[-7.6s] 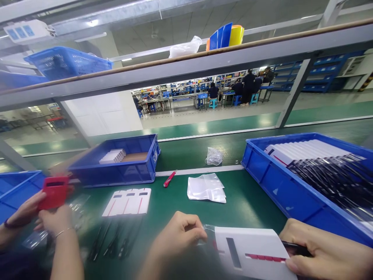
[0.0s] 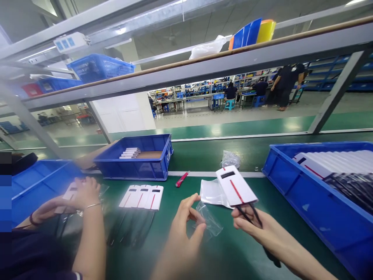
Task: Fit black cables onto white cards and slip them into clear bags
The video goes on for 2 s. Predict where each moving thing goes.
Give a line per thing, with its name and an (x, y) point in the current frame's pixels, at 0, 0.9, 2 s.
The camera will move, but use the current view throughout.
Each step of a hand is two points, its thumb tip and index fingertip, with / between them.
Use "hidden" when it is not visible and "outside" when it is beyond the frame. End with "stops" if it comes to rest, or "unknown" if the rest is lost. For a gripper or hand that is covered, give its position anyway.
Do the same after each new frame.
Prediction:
white card with red stripe and black cable: (236, 187) (199, 198) (192, 233)
clear plastic bag: (207, 220) (199, 236) outside
left hand: (200, 222)/(198, 196) (190, 238)/(188, 244) (201, 266)/(196, 279)
right hand: (228, 216)/(230, 220) (210, 232)/(211, 235) outside

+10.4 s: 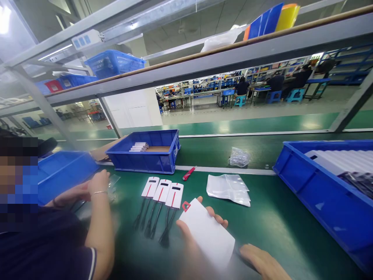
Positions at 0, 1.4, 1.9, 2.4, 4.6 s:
white card with red stripe and black cable: (207, 234) hidden (235, 166) (239, 158) hidden
clear plastic bag: hidden (230, 190) (214, 177) (197, 195) (213, 213)
left hand: (168, 182)/(169, 172) (229, 180)/(229, 180) (205, 170)/(207, 173) (190, 180)/(190, 187) (200, 203)/(198, 209)

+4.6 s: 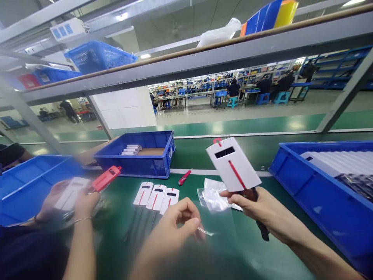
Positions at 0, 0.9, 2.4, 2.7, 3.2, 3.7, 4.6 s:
white card with red stripe and black cable: hidden (213, 195) (216, 191) (223, 190) (223, 196) (229, 193) (226, 196)
clear plastic bag: (214, 229) (207, 243) (224, 236) (224, 231) (235, 248) (245, 258) (249, 252)
left hand: (199, 217)/(197, 224) (197, 226)/(195, 231) (214, 226)/(213, 237) (219, 231)/(221, 240) (223, 226)/(214, 223) (232, 246)/(217, 243) (224, 219)/(224, 235)

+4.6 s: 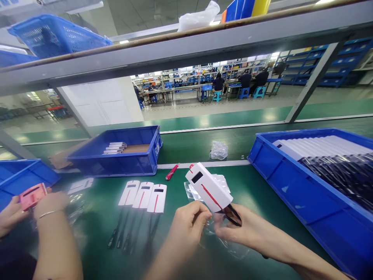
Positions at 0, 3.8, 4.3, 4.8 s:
white card with red stripe and black cable: (209, 187) (242, 235) (199, 214) (211, 209)
clear plastic bag: (228, 237) (227, 230) (194, 208) (207, 205)
left hand: (207, 209)/(207, 224) (243, 251)/(235, 211) (206, 193)/(203, 178) (255, 228)/(240, 202)

